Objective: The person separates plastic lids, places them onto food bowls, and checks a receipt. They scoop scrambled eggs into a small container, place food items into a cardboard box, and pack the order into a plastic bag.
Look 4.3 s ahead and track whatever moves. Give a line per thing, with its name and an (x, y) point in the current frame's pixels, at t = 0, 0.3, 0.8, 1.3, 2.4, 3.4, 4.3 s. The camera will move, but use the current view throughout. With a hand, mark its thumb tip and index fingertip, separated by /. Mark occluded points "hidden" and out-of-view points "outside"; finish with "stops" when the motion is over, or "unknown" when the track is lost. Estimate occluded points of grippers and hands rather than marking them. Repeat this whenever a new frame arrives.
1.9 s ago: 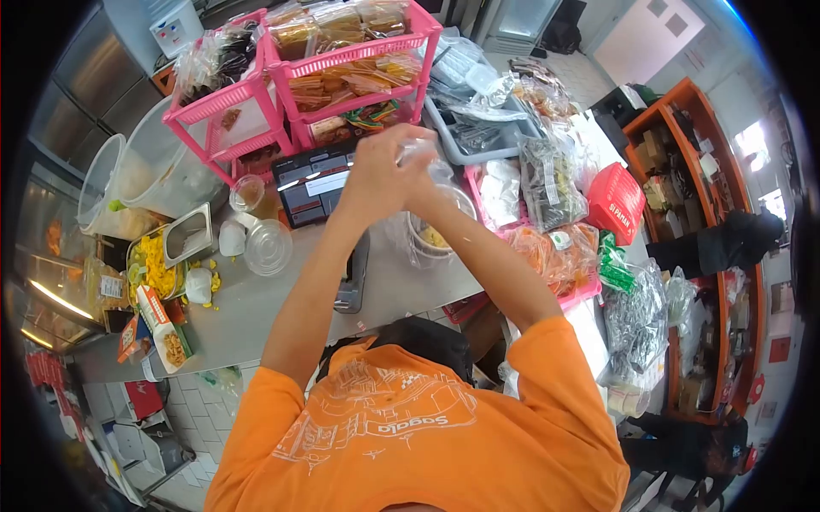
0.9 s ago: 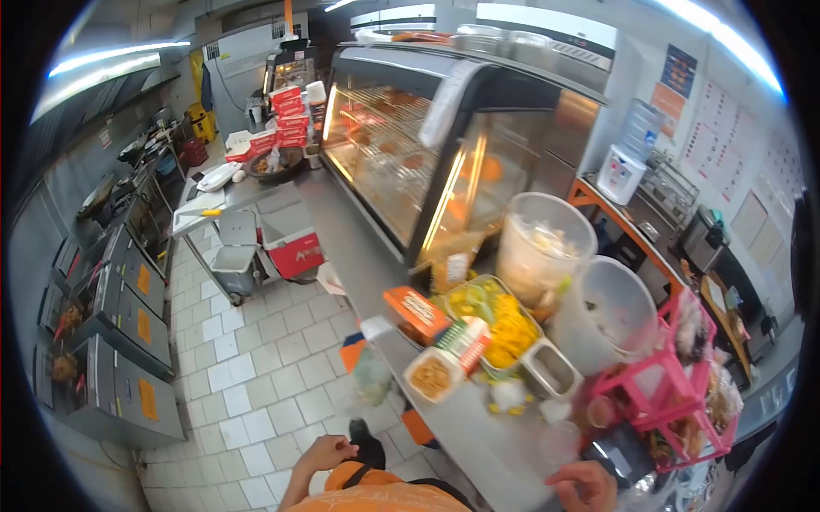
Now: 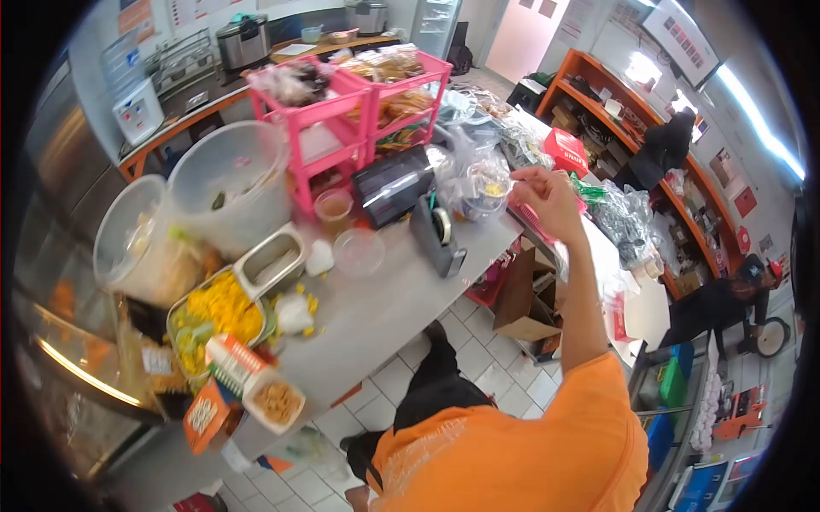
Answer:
small clear plastic container: hidden hidden hidden hidden hidden (511, 150) (518, 205)
left hand: (360, 460)/(362, 456) (393, 378)/(393, 376) (439, 383)/(437, 383) (452, 386)/(450, 387) (470, 369)/(469, 375) (509, 138)/(486, 153) (516, 184)/(480, 215)
right hand: (518, 191)/(513, 181) (518, 130)/(517, 127) (488, 130)/(490, 131) (496, 123)/(496, 124) (503, 115)/(495, 108) (461, 104)/(454, 101) (465, 74)/(462, 71)

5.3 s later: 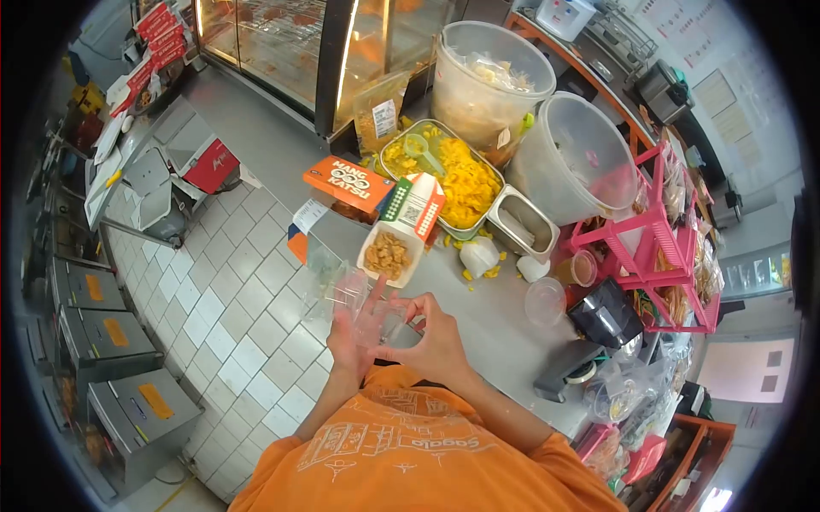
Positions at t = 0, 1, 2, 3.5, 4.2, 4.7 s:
small clear plastic container: (351, 294) (267, 198) (304, 162) (397, 166) (490, 370) (542, 403)
small clear plastic lid: (398, 326) (255, 203) (273, 175) (364, 188) (512, 384) (572, 414)
pale green scoop: (420, 150) (435, 139) (427, 140) (432, 161) stops
left hand: (356, 315)/(351, 276) (250, 172)/(264, 156) (275, 143)/(295, 126) (367, 163)/(382, 127) (512, 373)/(519, 364) (589, 395)/(582, 393)
right hand: (380, 352)/(410, 314) (441, 148)/(444, 148) (434, 147)/(434, 152) (330, 208)/(408, 175) (491, 399)/(541, 380) (570, 421)/(577, 412)

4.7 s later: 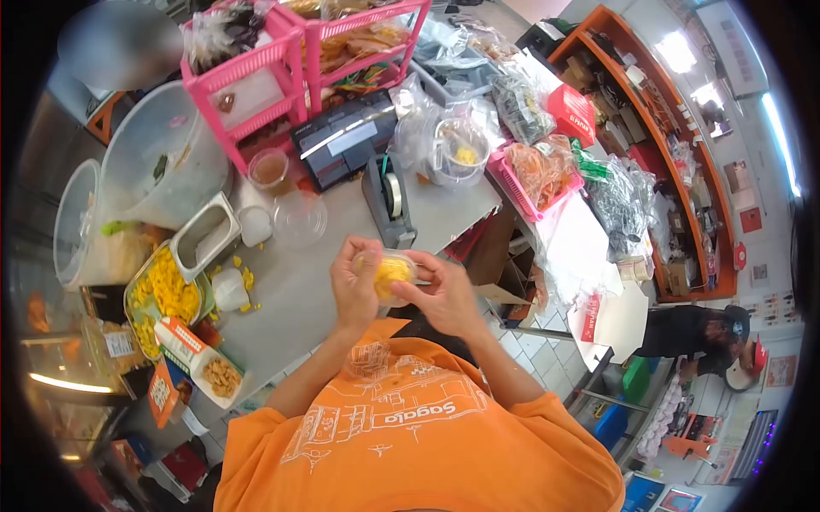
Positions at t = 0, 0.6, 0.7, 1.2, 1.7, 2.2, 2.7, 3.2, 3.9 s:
clear plastic bag: (442, 138) (430, 130) (439, 126) (474, 129) (449, 138) stops
small clear plastic container: (391, 278) (471, 129) (440, 147) (468, 142) stops
small clear plastic lid: (391, 274) (481, 114) (454, 129) (473, 129) hidden hidden hidden hidden hidden
green and white carton of fried chicken: (201, 362) (201, 362) (201, 362) (201, 362) (201, 362) (204, 360) (173, 324) (147, 395) (162, 375)
orange Mang Katsu box: (165, 390) (165, 390) (165, 390) (165, 390) (165, 390) (165, 390) (167, 396) (245, 394) (243, 340)
paper receipt: (192, 421) (192, 421) (192, 421) (192, 421) (192, 421) (193, 422) (175, 431) (200, 426) (253, 413)
left hand: (372, 244)/(373, 246) (422, 99)/(419, 68) (447, 94)/(442, 55) (477, 114)/(465, 87) (220, 432)/(216, 432) (198, 428)/(190, 430) (180, 428)/(162, 420) (225, 404)/(216, 399) (252, 419)/(251, 409)
right hand: (400, 279)/(404, 253) (480, 121)/(489, 108) (470, 127)/(472, 117) (502, 124)/(491, 111) (319, 340)/(311, 339) (230, 359)/(229, 351) (206, 340)/(204, 331) (172, 419)/(168, 409) (346, 293)/(354, 278)

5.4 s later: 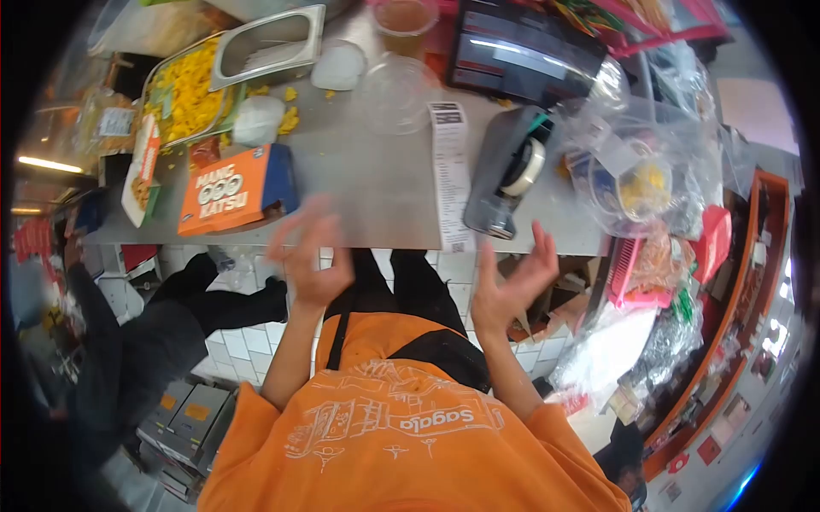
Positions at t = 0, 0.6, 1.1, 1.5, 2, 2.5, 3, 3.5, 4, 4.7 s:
pale green scoop: (165, 100) (165, 100) (165, 100) (165, 100) (170, 92) (175, 72) (194, 113) (192, 109) (248, 117) (275, 137)
green and white carton of fried chicken: (141, 173) (141, 173) (141, 173) (141, 173) (126, 182) (135, 194) (160, 188) (143, 192) (134, 203) (134, 203)
orange Mang Katsu box: (234, 189) (233, 201) (230, 184) (248, 185) (175, 205) (175, 205) (175, 205) (175, 205) (207, 195) (206, 192)
left hand: (334, 235)/(312, 206) (195, 222)/(189, 197) (196, 194)/(192, 179) (203, 198)/(201, 186) (147, 198)/(138, 186) (156, 154)/(168, 153) (189, 148)/(197, 139) (179, 162)/(187, 153) (182, 168)/(182, 160) (162, 194)/(156, 158)
right hand: (482, 245)/(539, 232) (274, 221)/(277, 211) (215, 217)/(212, 175) (244, 209)/(237, 177) (157, 104)/(164, 93) (158, 94)/(164, 94) (163, 117)/(168, 114) (157, 115)/(164, 118) (150, 187)/(168, 172) (154, 209)/(174, 181)

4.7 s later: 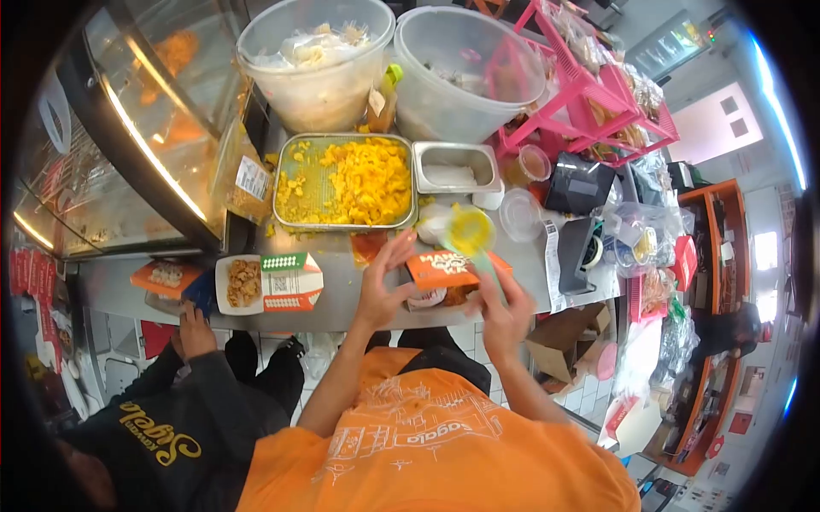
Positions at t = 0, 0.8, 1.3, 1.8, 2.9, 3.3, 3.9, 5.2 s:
pale green scoop: (474, 239) (316, 154) (316, 154) (316, 154) hidden hidden hidden hidden
teal pen: hidden hidden hidden hidden (571, 295) (576, 300) (619, 240) hidden
left hand: (410, 271)/(403, 236) (442, 286)/(433, 267) (417, 252)/(421, 241) (520, 335)/(531, 320) (554, 293)/(559, 250) (553, 294)/(558, 249) (558, 296)/(559, 249) (560, 288)/(557, 275)
right hand: (483, 274)/(482, 258) (471, 82)/(470, 78) (507, 308)/(515, 303) (610, 265)/(613, 260) (559, 287)/(564, 283) (562, 288)/(567, 287) (618, 260)/(616, 257) (656, 194)/(659, 196)

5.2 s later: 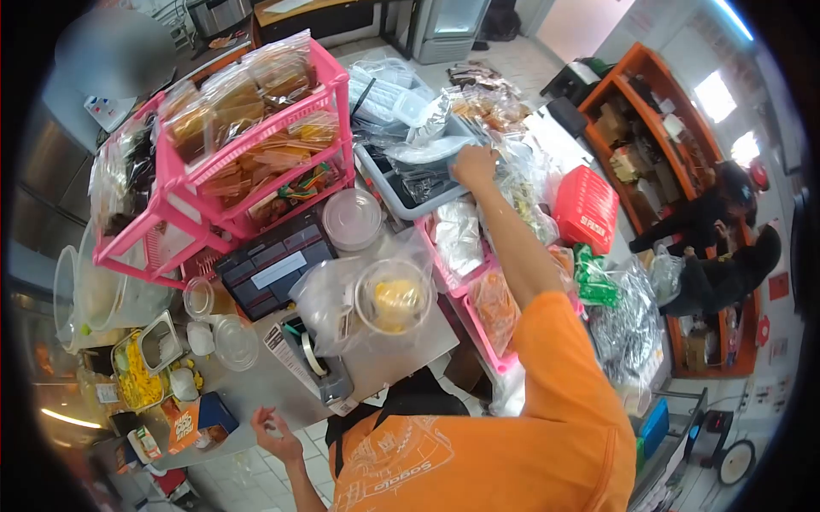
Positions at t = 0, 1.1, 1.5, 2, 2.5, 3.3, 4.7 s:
small clear plastic container: (464, 168) (501, 285) (488, 255) (525, 243) (468, 316) (309, 450) (165, 506)
small clear plastic container: hidden (468, 316) (521, 246) (435, 179) (435, 179) (435, 179) hidden
small clear plastic lid: (411, 109) (411, 109) (411, 109) (411, 109) (406, 102) (494, 198) outside
left hand: (276, 416)/(262, 407) (528, 314)/(511, 254) (525, 268)/(495, 208) (534, 261)/(537, 199) (501, 328)/(481, 276) (305, 462)/(305, 428) outside/(168, 505)
right hand: (456, 159)/(467, 156) (521, 268)/(508, 277) (565, 210)/(558, 215) (526, 230)/(519, 235) (409, 120)/(413, 80) (479, 175)/(440, 161) (128, 348)/(125, 343)

